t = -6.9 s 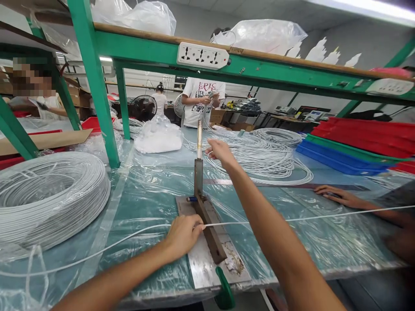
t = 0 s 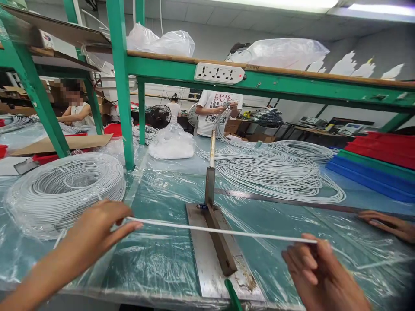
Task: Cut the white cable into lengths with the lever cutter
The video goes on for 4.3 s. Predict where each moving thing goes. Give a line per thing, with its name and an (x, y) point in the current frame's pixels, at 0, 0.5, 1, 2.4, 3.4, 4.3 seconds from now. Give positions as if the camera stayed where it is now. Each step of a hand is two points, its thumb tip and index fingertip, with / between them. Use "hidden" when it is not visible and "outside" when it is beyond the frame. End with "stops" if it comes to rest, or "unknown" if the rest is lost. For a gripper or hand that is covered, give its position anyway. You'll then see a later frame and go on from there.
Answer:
white cable: (211, 230) (181, 251) (196, 240) (219, 240) (218, 235) (214, 239)
cutter lever with blade and brass-coloured handle: (211, 162) (211, 162) (211, 162) (213, 162) (260, 256) (261, 239)
right hand: (314, 239)/(298, 238) (181, 246)/(159, 243) (149, 236)/(142, 264) (218, 135)/(211, 145) (276, 292)/outside (319, 271)/(276, 248)

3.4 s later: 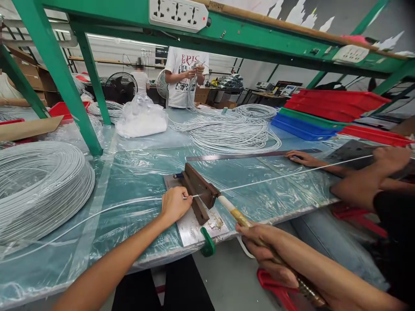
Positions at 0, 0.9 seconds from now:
cutter lever with blade and brass-coloured handle: (226, 203) (226, 190)
left hand: (189, 197)/(188, 201) (196, 203)/(193, 207)
right hand: (237, 227)/(248, 239) (267, 202)/(237, 193)

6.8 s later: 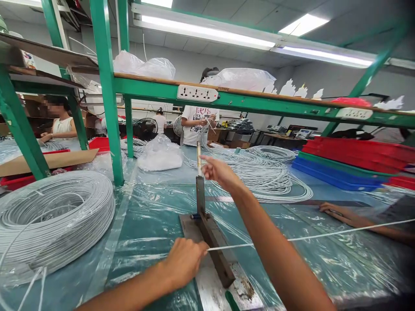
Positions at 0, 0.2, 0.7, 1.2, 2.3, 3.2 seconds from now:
white cable: (207, 250) (207, 250) (213, 248) (211, 246) (215, 241) (208, 246)
cutter lever with blade and brass-coloured handle: (200, 171) (200, 171) (207, 171) hidden (254, 260) hidden
left hand: (201, 252)/(207, 254) (200, 250)/(207, 255) (215, 246)/(204, 252) (209, 246)/(210, 250) (213, 240)/(204, 244) (221, 242)/(209, 250)
right hand: (203, 160)/(198, 163) (207, 148)/(203, 154) (215, 142)/(209, 153) unknown

